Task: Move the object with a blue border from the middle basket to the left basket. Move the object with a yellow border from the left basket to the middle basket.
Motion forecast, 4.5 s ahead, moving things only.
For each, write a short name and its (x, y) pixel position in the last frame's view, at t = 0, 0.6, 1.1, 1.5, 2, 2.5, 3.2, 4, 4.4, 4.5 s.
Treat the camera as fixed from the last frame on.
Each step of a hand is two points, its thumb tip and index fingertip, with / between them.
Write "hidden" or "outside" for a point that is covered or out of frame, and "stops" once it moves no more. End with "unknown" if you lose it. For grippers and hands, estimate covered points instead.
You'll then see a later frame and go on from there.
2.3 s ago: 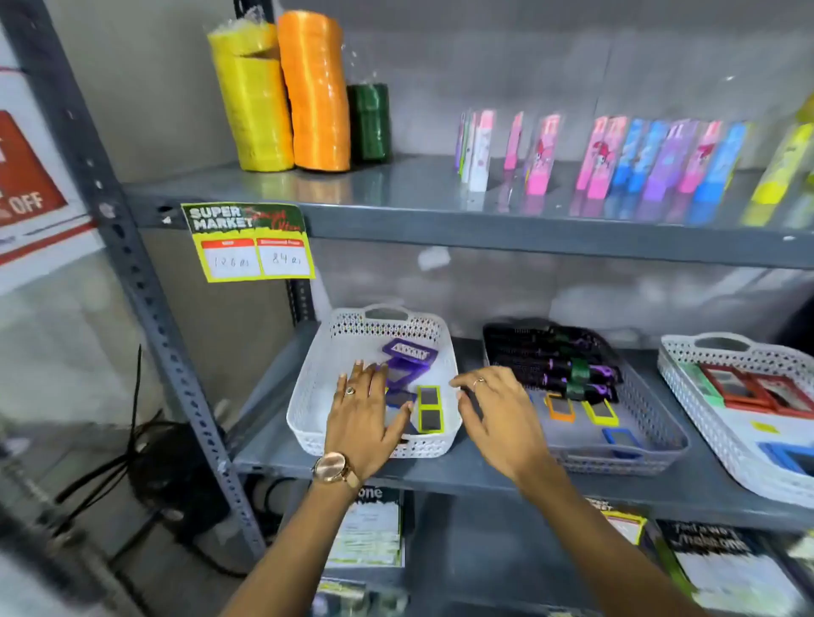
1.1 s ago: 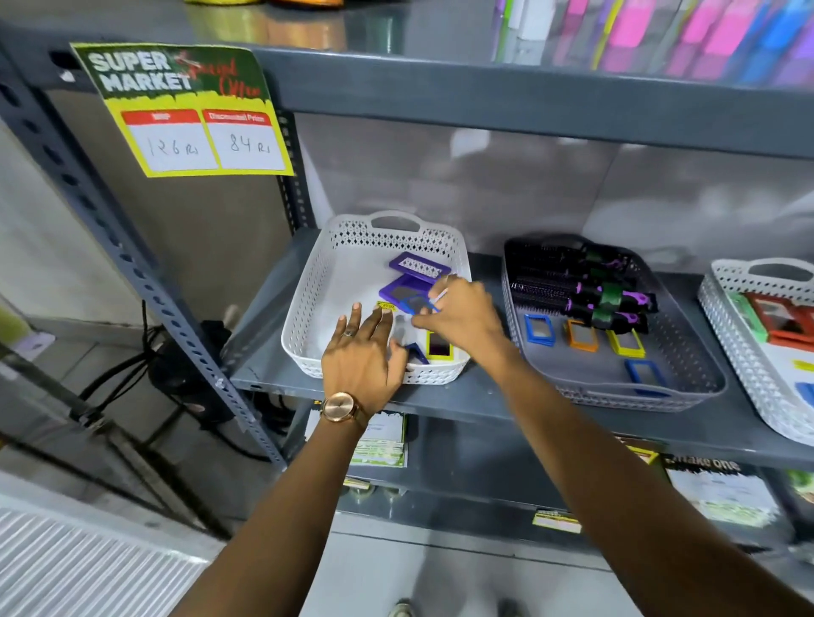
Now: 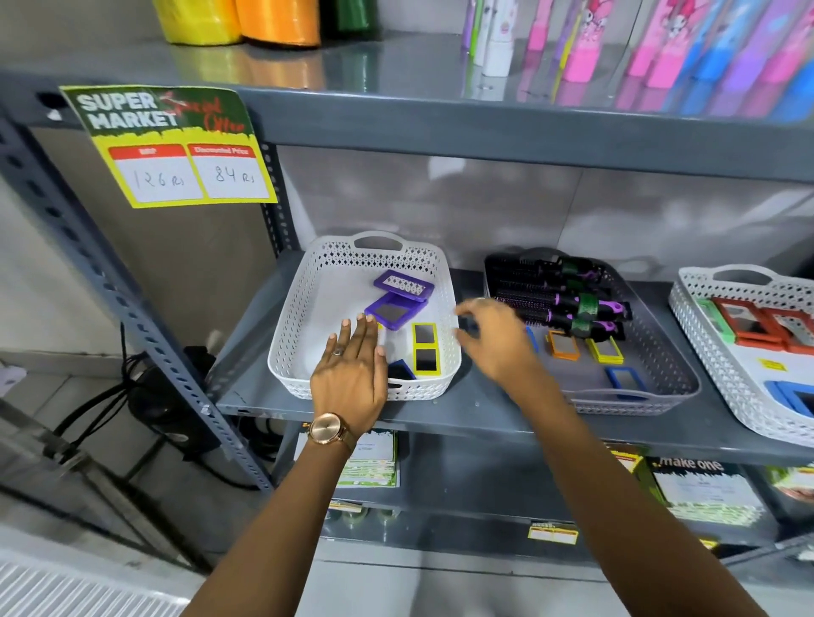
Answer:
small blue-framed mirror: (399, 370) (395, 363) (476, 312) (521, 341) stops
small yellow-framed mirror: (425, 333) (425, 333) (425, 333) (425, 333) (425, 333) (418, 328) (410, 321) (567, 384) stops
right hand: (451, 335)/(447, 318) (396, 371)/(403, 363) (490, 335)/(465, 294) (534, 373)/(525, 350) (486, 338)/(477, 312) (416, 332)/(416, 323) (400, 328)/(412, 310) (561, 381)/(578, 362) (580, 375)/(591, 360) (582, 373)/(592, 359)

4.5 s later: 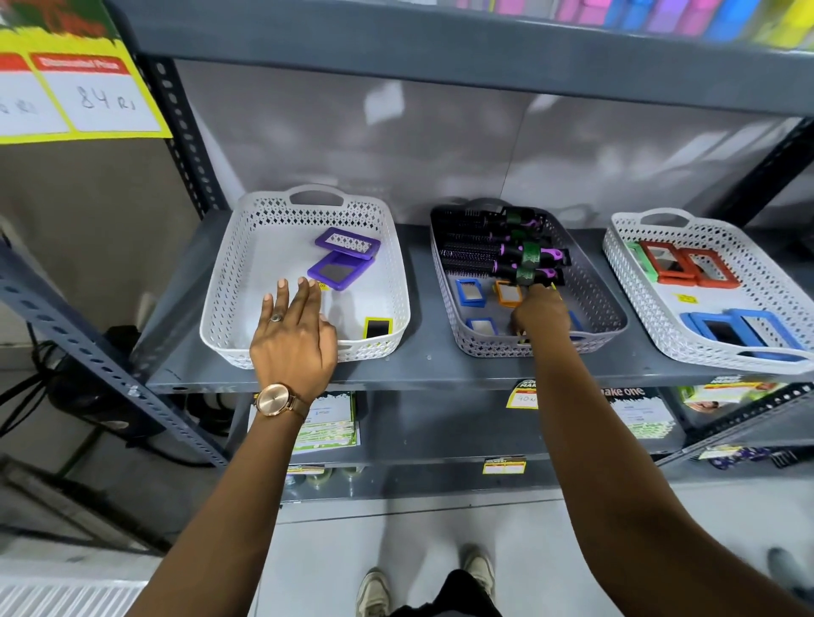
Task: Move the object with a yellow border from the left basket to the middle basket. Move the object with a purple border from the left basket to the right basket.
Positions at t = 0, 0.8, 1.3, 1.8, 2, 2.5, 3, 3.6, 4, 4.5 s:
small yellow-framed mirror: (378, 328) (357, 318) (345, 313) (512, 292) (522, 325) (524, 331) stops
purple-framed mirror: (347, 243) (347, 243) (347, 243) (347, 243) (347, 243) (347, 243) (347, 243) (333, 239) (353, 219) (582, 222)
left hand: (321, 320)/(309, 292) (320, 320)/(311, 295) (320, 320)/(311, 295) (321, 319)/(314, 298) (320, 319)/(314, 299) (321, 319)/(315, 304) (322, 320)/(316, 305) (320, 321)/(317, 301) (328, 318)/(318, 293) (503, 299)/(481, 258)
right hand: (527, 318)/(535, 304) (359, 319)/(361, 299) (345, 310)/(356, 296) (507, 298)/(536, 282) (526, 319)/(548, 302) (519, 333)/(542, 309) (387, 256)/(398, 241) (337, 258)/(353, 244) (345, 250)/(369, 241) (570, 246)/(594, 248)

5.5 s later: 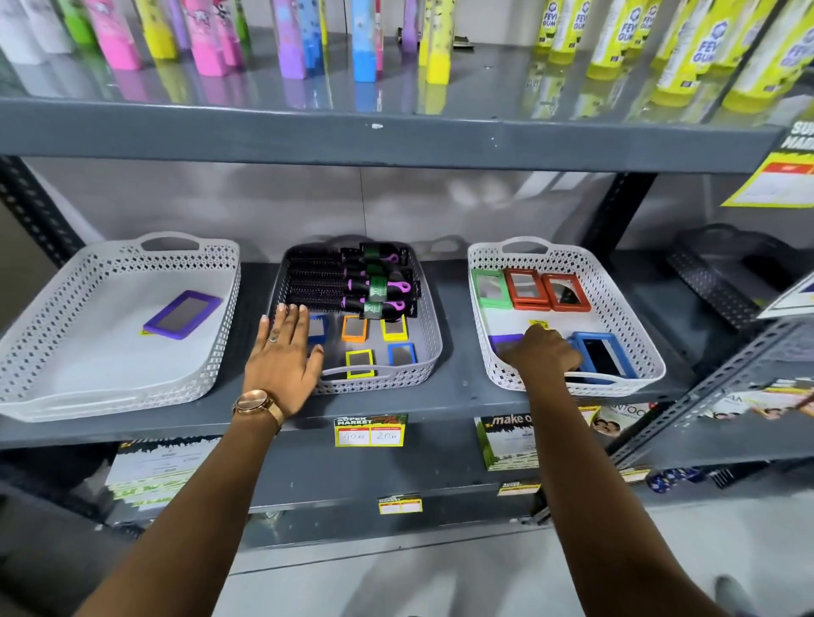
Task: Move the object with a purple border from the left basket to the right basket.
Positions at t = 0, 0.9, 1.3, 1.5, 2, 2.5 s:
purple-framed mirror: (182, 314) (181, 316) (219, 294) (238, 283) (288, 254) (524, 319)
left hand: (316, 346)/(297, 307) (283, 356)/(262, 319) (278, 358)/(262, 320) (278, 361)/(263, 322) (293, 356)/(288, 302) (322, 339)/(312, 305)
right hand: (503, 352)/(536, 347) (188, 309)/(181, 295) unknown

